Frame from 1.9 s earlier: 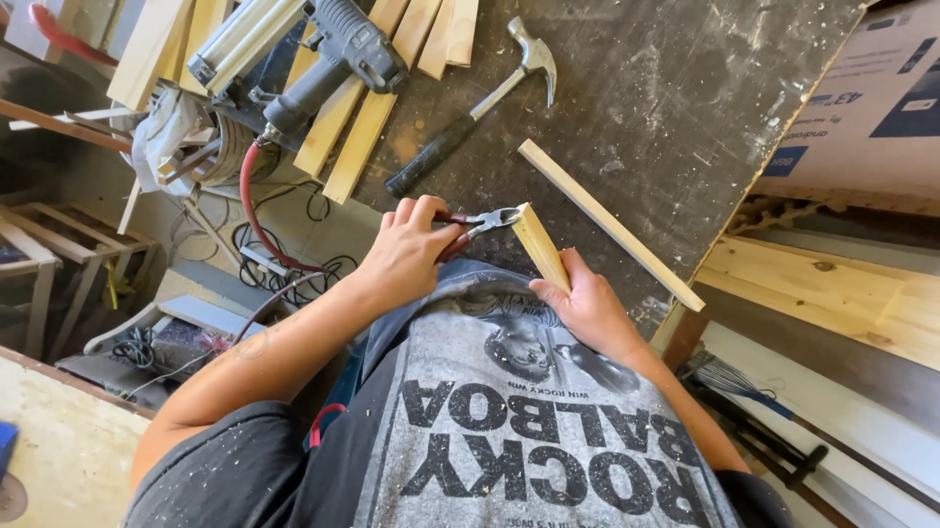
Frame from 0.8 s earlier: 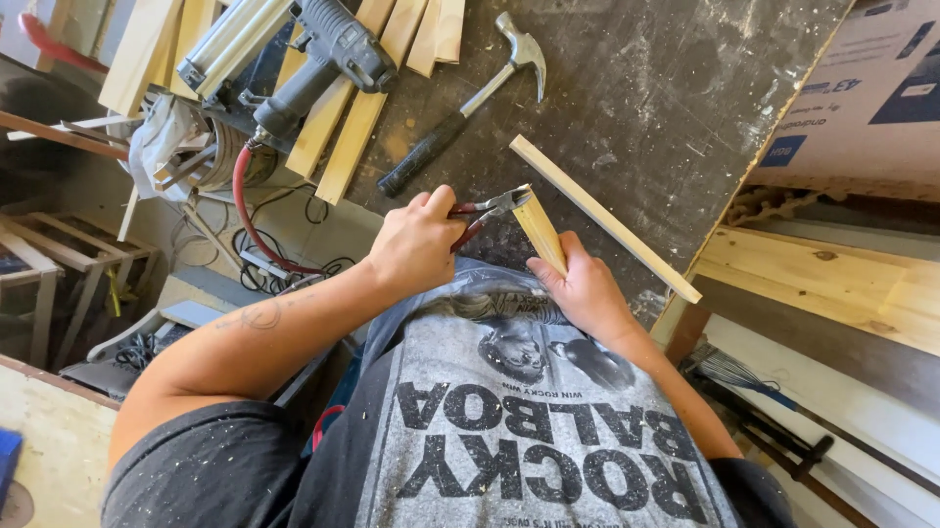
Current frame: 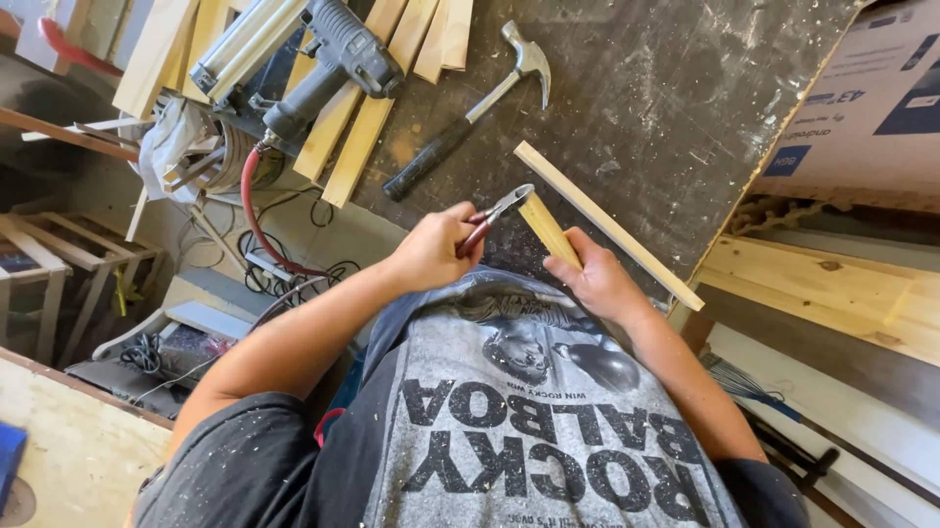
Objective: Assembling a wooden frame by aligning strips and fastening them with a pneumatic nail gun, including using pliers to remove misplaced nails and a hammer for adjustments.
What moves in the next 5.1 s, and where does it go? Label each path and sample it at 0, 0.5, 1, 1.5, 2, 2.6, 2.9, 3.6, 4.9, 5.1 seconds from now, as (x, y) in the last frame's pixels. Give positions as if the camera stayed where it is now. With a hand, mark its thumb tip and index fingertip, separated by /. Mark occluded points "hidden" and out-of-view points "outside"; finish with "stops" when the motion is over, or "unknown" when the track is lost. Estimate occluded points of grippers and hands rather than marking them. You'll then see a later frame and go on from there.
red-handled cutting pliers: (489, 219) (489, 176) (485, 205) (479, 195) (477, 156) (489, 189) (500, 193) (482, 212) (513, 184) (501, 206)
wide pine wood strip: (562, 255) (578, 250) (567, 249) (562, 249) (587, 265) (585, 258) (574, 261) (540, 259) (585, 256) (569, 256)
left hand: (475, 260)/(472, 257) (461, 222)/(467, 204) (454, 245)/(469, 230) (451, 209)/(447, 212) (450, 197)/(453, 187) (454, 212)/(465, 207) (475, 205)/(479, 206) (464, 286)/(467, 279) (470, 220)/(476, 167) (468, 250)/(469, 213)
right hand: (538, 263)/(550, 255) (557, 249)/(569, 252) (542, 253)/(558, 253) (538, 247)/(553, 254) (558, 238)/(562, 247) (555, 241)/(563, 251) (546, 245)/(556, 256) (519, 273)/(535, 259) (546, 239)/(564, 241) (541, 266)/(561, 247)

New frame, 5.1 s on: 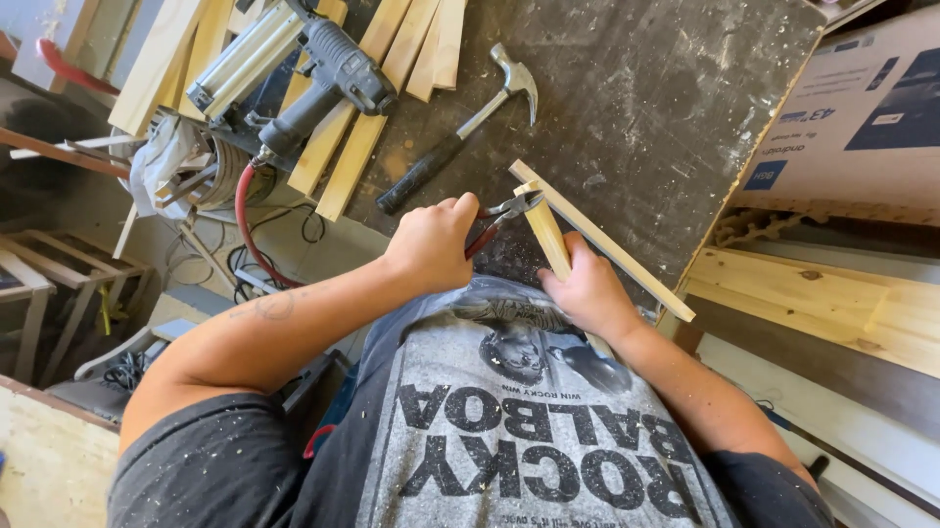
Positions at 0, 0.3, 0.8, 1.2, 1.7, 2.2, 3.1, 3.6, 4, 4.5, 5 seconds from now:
red-handled cutting pliers: (495, 217) (488, 222) (453, 190) (448, 193) (439, 221) (485, 229) (468, 226) (460, 262) stops
wide pine wood strip: (562, 265) (563, 274) (579, 264) (657, 230) (681, 221) (703, 213) (601, 279) (543, 292) (538, 295) (540, 291) (540, 287)
left hand: (464, 261)/(465, 224) (455, 264)/(462, 230) (442, 239)/(445, 186) (452, 233)/(452, 222) (442, 258)/(453, 247) (493, 269)/(504, 253) (485, 256)/(490, 245) (442, 267)/(443, 265) (428, 266)/(434, 261) (416, 279)/(437, 262) (419, 283)/(441, 265)
right hand: (536, 275)/(554, 256) (543, 287)/(547, 261) (555, 265)/(559, 249) (640, 183)/(634, 173) unknown

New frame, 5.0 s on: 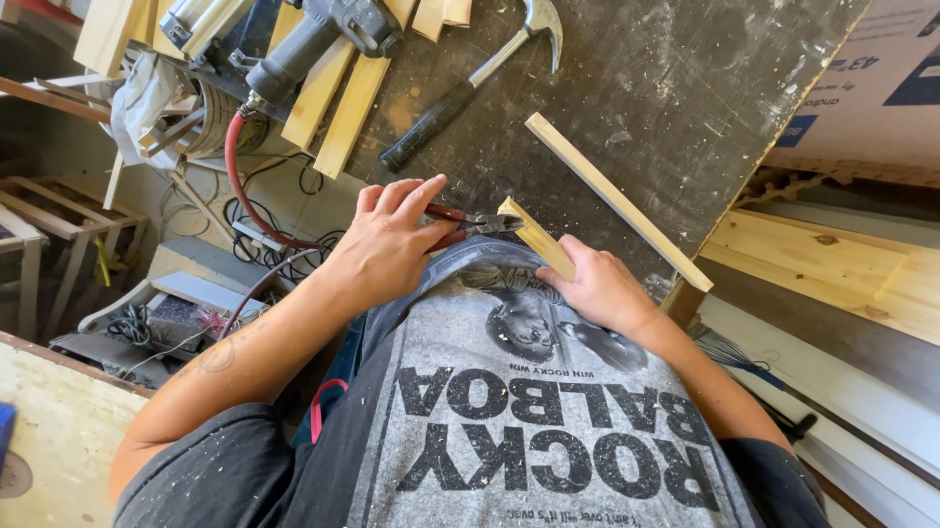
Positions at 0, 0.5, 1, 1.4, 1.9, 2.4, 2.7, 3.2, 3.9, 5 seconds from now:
red-handled cutting pliers: (470, 224) (482, 229) (475, 242) (477, 239) (477, 203) (482, 226) (464, 191) (468, 214) (463, 229) (467, 201)
wide pine wood strip: (555, 254) (554, 255) (551, 255) (558, 250) (549, 236) (545, 240) (523, 247) (548, 231) (544, 244) (607, 238)
left hand: (427, 249)/(451, 229) (475, 244)/(463, 237) (461, 284)/(451, 274) (469, 289)/(462, 279) (463, 219)/(441, 218) (453, 266)/(447, 262) (462, 281)/(468, 270) (438, 243)/(439, 237) (435, 249)/(431, 251) (456, 229)/(449, 227)
right hand: (538, 274)/(556, 268) (535, 272)/(554, 266) (547, 279)/(555, 266) (560, 274)/(564, 260) (532, 258)/(546, 257) (537, 261)/(546, 254) (522, 272)/(517, 256) (537, 256)/(549, 250) (539, 271)/(555, 265) (581, 224)/(581, 246)

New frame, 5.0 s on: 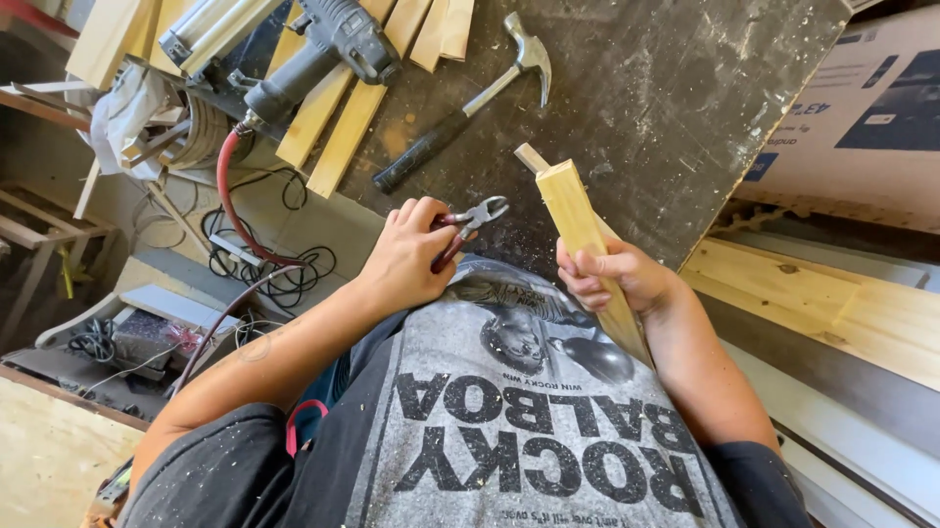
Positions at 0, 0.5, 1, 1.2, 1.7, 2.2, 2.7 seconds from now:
red-handled cutting pliers: (464, 226) (450, 218) (441, 198) (446, 181) stops
wide pine wood strip: (596, 265) (622, 289) (623, 287) (609, 274) (583, 258) (571, 253) (569, 253)
left hand: (452, 253)/(445, 251) (442, 259)/(431, 252) (439, 233)/(434, 222) (451, 224)/(439, 200) (444, 225)/(439, 193) (416, 233)/(416, 218) (470, 270)/(484, 254)
right hand: (574, 252)/(573, 273) (546, 272)/(575, 269) (533, 252)/(570, 246) (527, 242)/(562, 234) (509, 238)/(541, 221) (507, 238)/(528, 204) (525, 310)/(529, 311)

